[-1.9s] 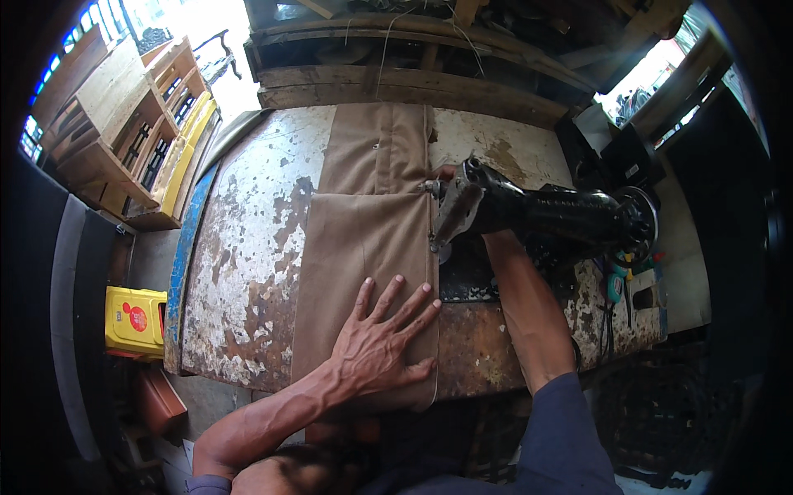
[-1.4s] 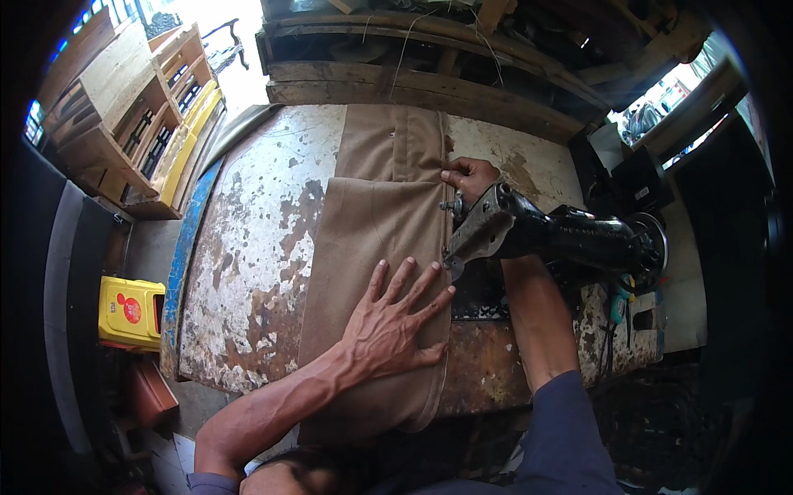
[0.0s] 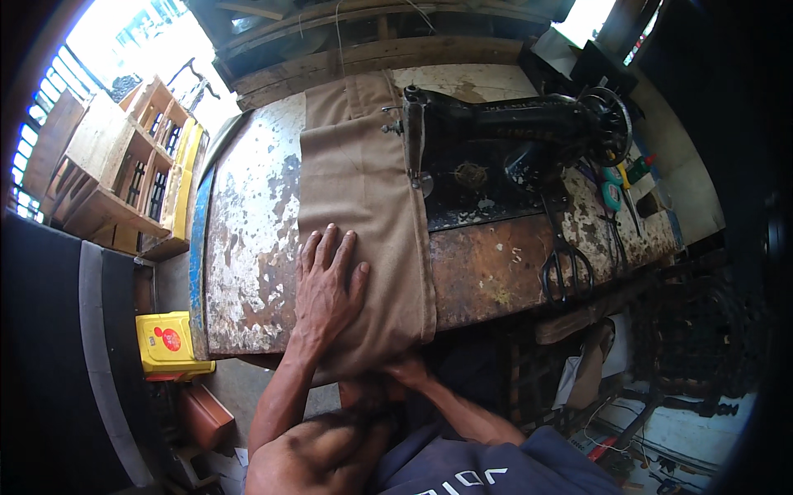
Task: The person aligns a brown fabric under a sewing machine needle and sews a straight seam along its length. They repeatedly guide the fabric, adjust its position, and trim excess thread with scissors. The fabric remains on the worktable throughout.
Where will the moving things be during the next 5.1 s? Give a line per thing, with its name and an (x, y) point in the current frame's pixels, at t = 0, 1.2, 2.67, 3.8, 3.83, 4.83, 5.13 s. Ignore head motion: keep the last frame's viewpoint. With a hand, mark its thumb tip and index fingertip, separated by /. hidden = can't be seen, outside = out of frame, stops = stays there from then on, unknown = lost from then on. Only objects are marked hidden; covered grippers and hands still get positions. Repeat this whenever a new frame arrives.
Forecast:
left hand: (362, 266)/(348, 233) (275, 407)/(273, 408) (240, 442)/(234, 440) (412, 337)/(422, 296) (412, 337)/(422, 298) (422, 318)/(421, 276) (424, 324)/(421, 279)
right hand: (369, 364)/(366, 344) (390, 393)/(381, 350) (443, 367)/(440, 354) (467, 371)/(462, 372) (458, 375)/(450, 377) (428, 386)/(421, 391) (430, 384)/(423, 390)

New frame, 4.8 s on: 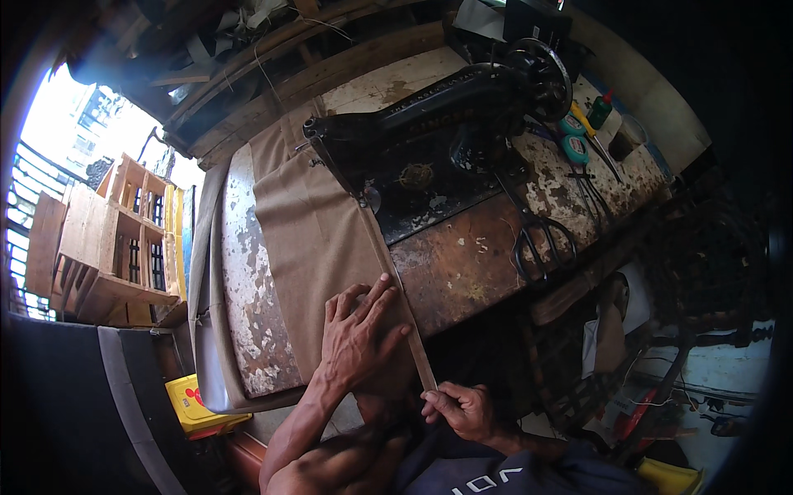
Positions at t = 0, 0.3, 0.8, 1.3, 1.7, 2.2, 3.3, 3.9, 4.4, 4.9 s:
long brown fabric: (325, 254) (323, 254) (324, 245) (318, 240) (326, 238) (324, 232) (330, 221) (322, 224) (327, 246) (325, 240)
left hand: (406, 330)/(393, 290) (409, 335)/(395, 292) (422, 343)/(401, 293) (430, 342)/(407, 293) (430, 339)/(409, 289) (422, 311)/(399, 261) (402, 256)/(386, 220) (387, 245)/(375, 216) (389, 298)/(380, 268) (399, 306)/(387, 273)
right hand: (427, 394)/(423, 400) (431, 390)/(429, 397) (401, 196)/(405, 195) (351, 142)/(343, 139) (362, 150)/(358, 145) (345, 152)/(346, 147) (339, 120)/(347, 113) (388, 214)/(403, 212) (401, 364)/(406, 356) (437, 380)/(440, 384)

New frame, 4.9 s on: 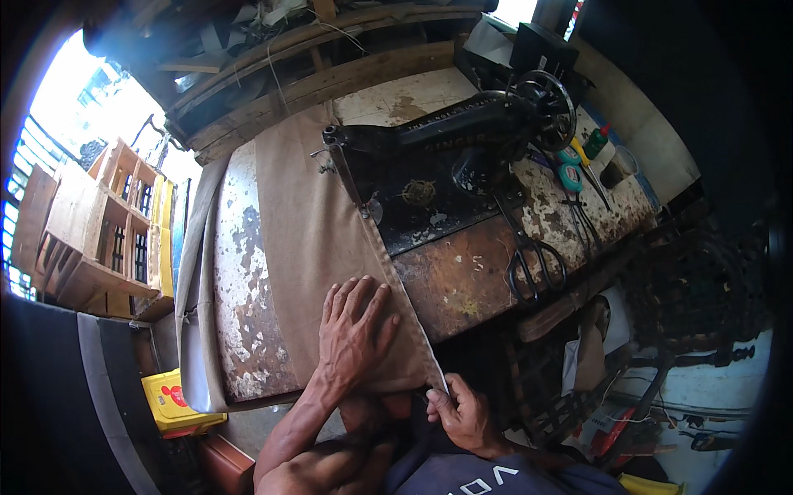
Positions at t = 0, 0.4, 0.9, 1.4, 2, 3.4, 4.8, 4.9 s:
long brown fabric: (325, 247) (324, 248) (325, 246) (322, 243) (322, 243) (323, 228) (321, 246) (321, 243)
left hand: (393, 318)/(383, 285) (396, 324)/(389, 288) (404, 336)/(393, 291) (414, 341)/(401, 293) (421, 341)/(405, 292) (395, 267)/(387, 229) (382, 290)/(377, 257) (384, 292)/(379, 259)
right hand: (428, 391)/(429, 395) (425, 393)/(422, 402) (430, 371)/(434, 367) (349, 154)/(342, 161) (386, 146)/(359, 151) (331, 128)/(336, 126) (392, 377)/(393, 375) (401, 377)/(399, 384)

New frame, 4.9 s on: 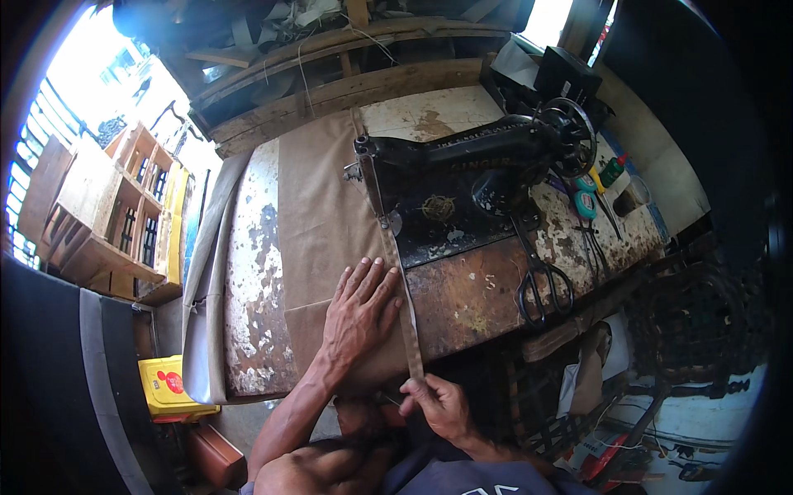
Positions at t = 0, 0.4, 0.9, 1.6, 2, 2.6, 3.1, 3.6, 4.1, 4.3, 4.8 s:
left hand: (395, 301)/(394, 269) (401, 308)/(396, 276) (408, 327)/(397, 276) (417, 331)/(404, 277) (416, 319)/(403, 265) (409, 281)/(401, 235) (406, 261)/(405, 231) (405, 279)/(397, 244) (391, 303)/(384, 269) (403, 316)/(395, 279) (409, 328)/(399, 284)
right hand: (405, 386)/(401, 393) (416, 386)/(409, 400) (422, 377)/(432, 378) (389, 150)/(365, 161) (387, 169)/(373, 170) (366, 154)/(379, 148) (370, 145)/(382, 140) (411, 394)/(428, 393) (419, 410)/(411, 416) (422, 407)/(415, 416) (419, 404)/(417, 410)

